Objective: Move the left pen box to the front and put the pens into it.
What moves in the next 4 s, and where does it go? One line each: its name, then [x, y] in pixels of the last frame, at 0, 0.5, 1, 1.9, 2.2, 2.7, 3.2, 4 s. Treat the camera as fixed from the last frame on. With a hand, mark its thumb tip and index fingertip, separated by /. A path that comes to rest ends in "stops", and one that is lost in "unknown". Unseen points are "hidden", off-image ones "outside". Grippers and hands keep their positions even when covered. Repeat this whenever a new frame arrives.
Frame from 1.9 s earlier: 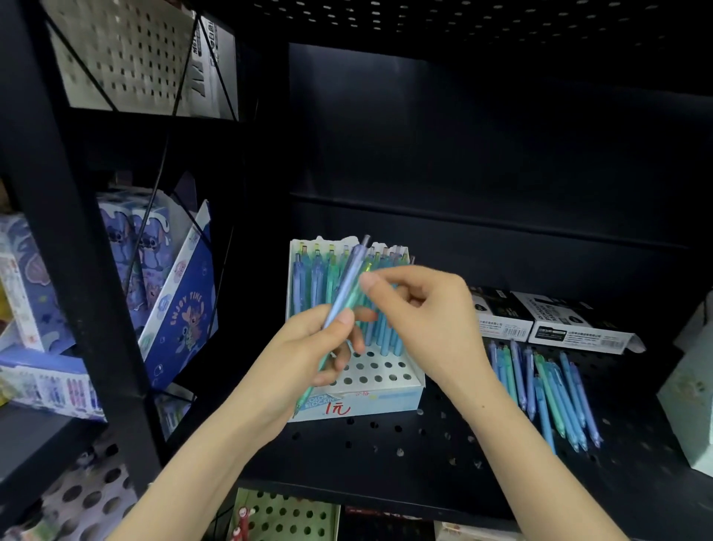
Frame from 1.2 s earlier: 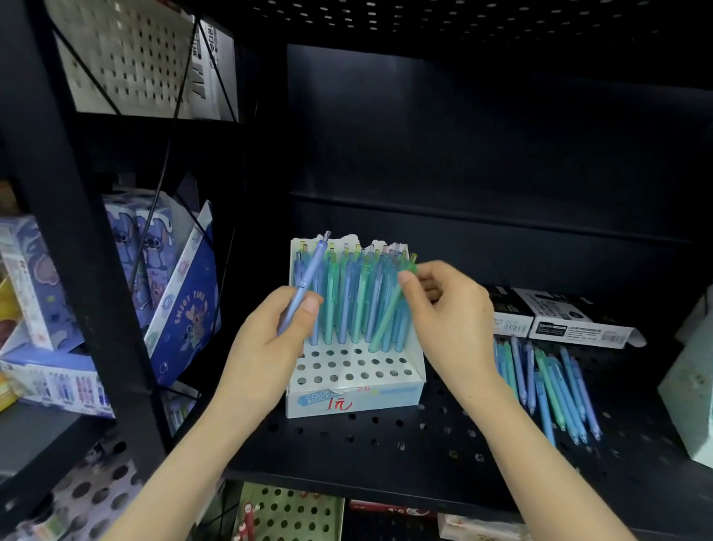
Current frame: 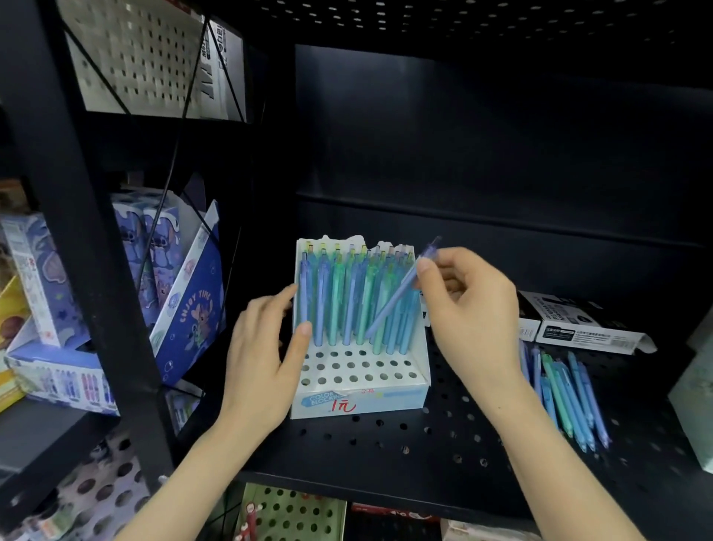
lavender pen: [401, 290] [367, 314] stops
lavender pen: hidden hidden hidden [603, 423] [603, 423] [603, 416] [609, 419] [478, 308]
light blue pen: hidden hidden hidden hidden hidden [574, 380] [574, 376] [369, 282]
lavender pen: hidden hidden hidden hidden hidden [491, 364] [516, 347] [327, 255]
light blue pen: hidden hidden hidden hidden hidden [494, 361] [509, 352] [317, 257]
left hand: [306, 320]/[296, 277] [310, 326]/[298, 275] [302, 321]/[294, 282] [516, 367]/[480, 343] [518, 389]/[495, 369] [502, 358]/[505, 342] [558, 332]/[539, 338] [361, 237]/[346, 255]
right hand: [423, 259]/[414, 267] [372, 279]/[377, 296] [466, 319]/[463, 321] [562, 374]/[582, 360] [554, 375]/[572, 360] [565, 369]/[568, 368] [569, 367]/[554, 357] [478, 268]/[462, 292]

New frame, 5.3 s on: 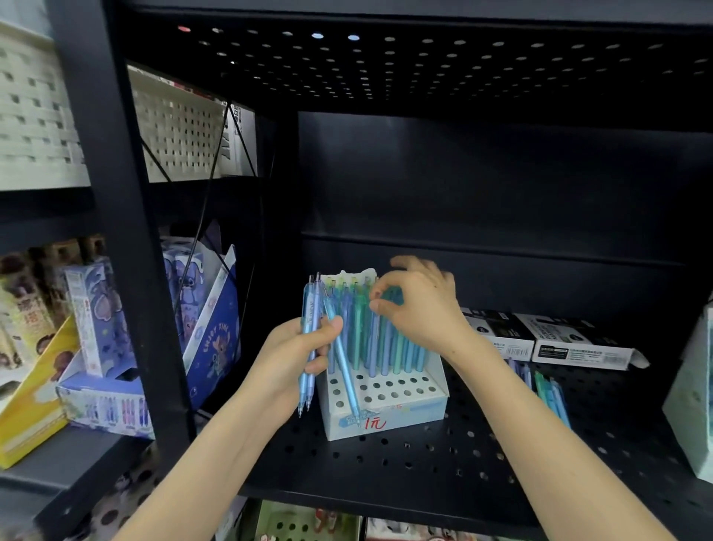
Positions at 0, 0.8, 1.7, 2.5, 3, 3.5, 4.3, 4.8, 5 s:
light blue pen: [342, 359] [371, 323] [360, 338] hidden hidden hidden hidden hidden hidden
lavender pen: [313, 340] [306, 313] [329, 304] [363, 326] [348, 339] stops
light blue pen: [305, 346] [295, 324] [307, 310] [290, 298] [307, 305] [334, 316] [343, 342] [334, 344] [333, 339]
left hand: [342, 318]/[328, 332] [313, 301]/[333, 309] [327, 306]/[338, 309] [292, 294]/[304, 289] [301, 305]/[317, 299] [337, 324]/[347, 301] [337, 369]/[321, 313] [342, 380]/[322, 310] [339, 372]/[321, 312]
right hand: [369, 299]/[368, 294] [379, 273]/[377, 269] [353, 278]/[354, 277] [371, 282]/[371, 293] [349, 302]/[353, 307] [355, 287]/[350, 290] [352, 294]/[353, 279] [335, 315]/[343, 294] [387, 316]/[392, 294]

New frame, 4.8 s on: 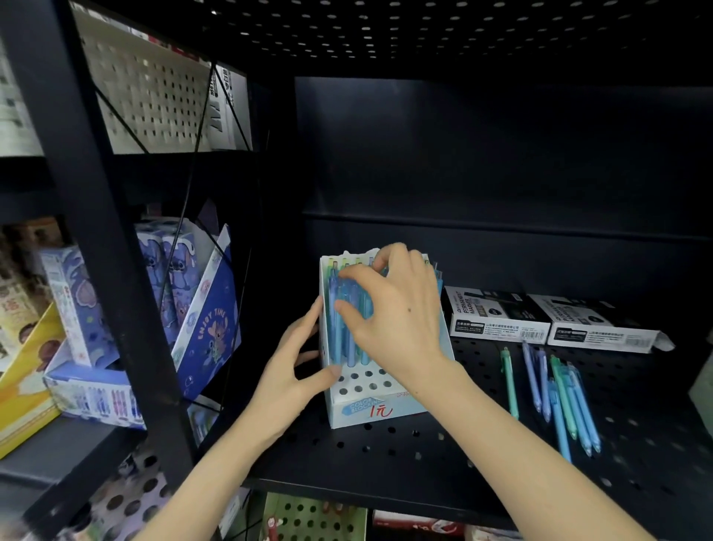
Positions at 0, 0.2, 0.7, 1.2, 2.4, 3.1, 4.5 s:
green pen: [510, 383] [510, 383] [510, 383] [516, 389] [407, 301] [370, 316] [434, 326]
light blue pen: hidden hidden [579, 408] [577, 413] [523, 306] [448, 313] hidden
left hand: [345, 367]/[324, 294] [342, 360]/[323, 296] [485, 345]/[496, 316] [541, 387]/[499, 352] [409, 302]/[420, 301] [375, 319]/[371, 321] [355, 338]/[319, 299]
right hand: [337, 299]/[346, 276] [394, 300]/[399, 275] [573, 382]/[585, 367] [555, 392]/[574, 355] [536, 280]/[521, 278] [451, 290]/[454, 297] [440, 284]/[445, 271]

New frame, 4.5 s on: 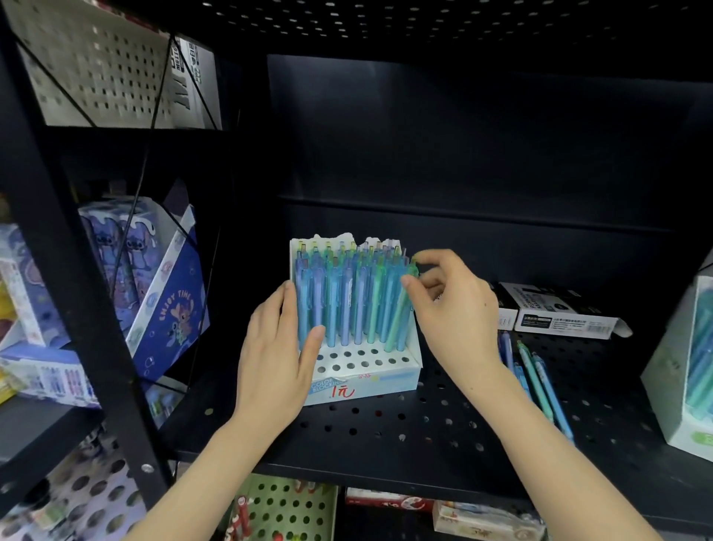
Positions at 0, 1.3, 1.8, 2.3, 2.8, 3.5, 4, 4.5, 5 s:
lavender pen: hidden [488, 362] [478, 361] [490, 335] [341, 286] [307, 293] [322, 294] [388, 293] [367, 315]
light blue pen: [553, 396] [567, 413] [584, 412] [583, 404] [489, 328] [385, 309] hidden hidden hidden
left hand: [320, 321]/[287, 282] [496, 344]/[480, 333] [512, 361]/[493, 356] [518, 315]/[517, 326] [366, 272]/[373, 272] [313, 297]/[311, 295] [322, 304]/[322, 297] [302, 325]/[281, 277] [318, 334]/[289, 292]
right hand: [405, 269]/[411, 257] [520, 370]/[539, 354] [533, 363]/[543, 359] [552, 350]/[551, 353] [510, 286]/[506, 268] [394, 269]/[394, 258] [351, 267]/[357, 261] [405, 254]/[403, 261] [368, 269]/[375, 262]

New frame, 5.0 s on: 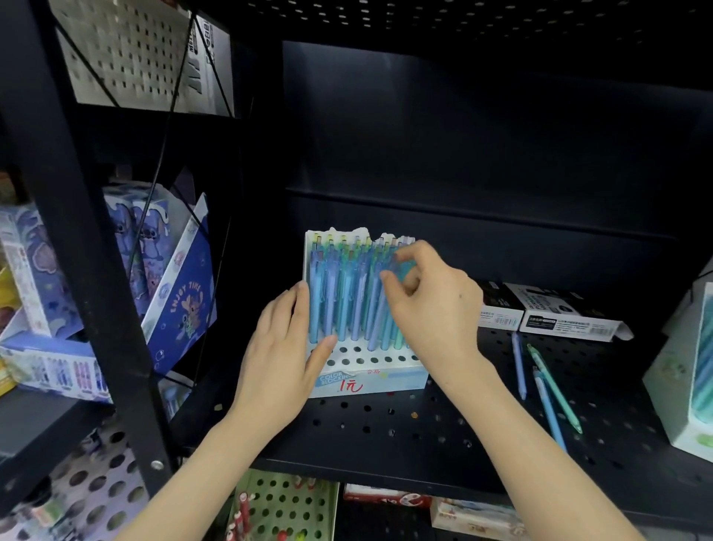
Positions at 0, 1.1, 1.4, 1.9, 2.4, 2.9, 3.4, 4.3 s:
lavender pen: [518, 365] [522, 366] [507, 366] [487, 343] [291, 296] [297, 307] [318, 314] [377, 313]
green pen: [554, 387] [565, 390] [571, 391] [593, 363] [444, 299] [382, 306] [383, 309] hidden
left hand: [332, 330]/[301, 287] [535, 350]/[526, 365] [517, 368]/[513, 365] [491, 340]/[508, 341] [289, 298]/[305, 289] [296, 305]/[309, 303] [322, 311]/[332, 309] [345, 349]/[324, 282]
right hand: [385, 266]/[392, 259] [551, 372]/[558, 352] [560, 370]/[562, 354] [591, 341]/[584, 346] [462, 278]/[446, 290] [387, 282]/[388, 300] [384, 283]/[393, 294] [380, 274]/[387, 290]

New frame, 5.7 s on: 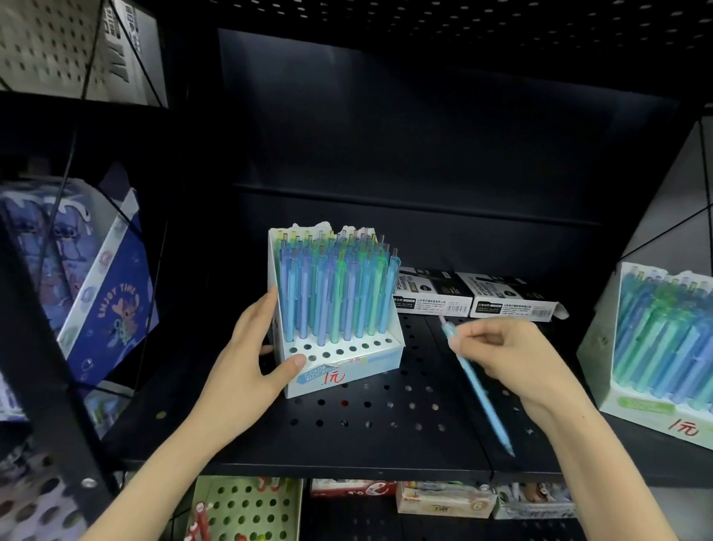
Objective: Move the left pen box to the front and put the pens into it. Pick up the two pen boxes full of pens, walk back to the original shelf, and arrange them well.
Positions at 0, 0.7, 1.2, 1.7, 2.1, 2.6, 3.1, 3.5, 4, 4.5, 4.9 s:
white pen display box with blue label: [334, 313] [334, 313] [334, 313] [332, 311] [380, 316] [511, 316] [543, 323] [523, 332] [522, 335] [481, 345] [479, 370]
white pen display box with green label: [657, 349] [657, 349] [657, 349] [657, 349] [657, 349] [657, 349] [657, 349] outside outside outside outside
light blue pen: [477, 387] [323, 293] [314, 311] [311, 306] hidden hidden hidden hidden hidden hidden hidden
left hand: [304, 354]/[280, 282] [305, 354]/[278, 280] [305, 354]/[276, 279] [317, 348]/[276, 290] [361, 347]/[321, 293] [472, 365]/[449, 301] [510, 367]/[467, 304] [490, 365]/[465, 313] [485, 375]/[468, 318] [432, 388]/[426, 332] [428, 423]/[425, 360]
right hand: [447, 339]/[446, 340] [332, 253]/[338, 253] [313, 271]/[319, 276] [377, 323]/[392, 312] [411, 344]/[402, 358] [539, 374]/[532, 391] outside outside outside/[710, 375] outside outside/[700, 440]

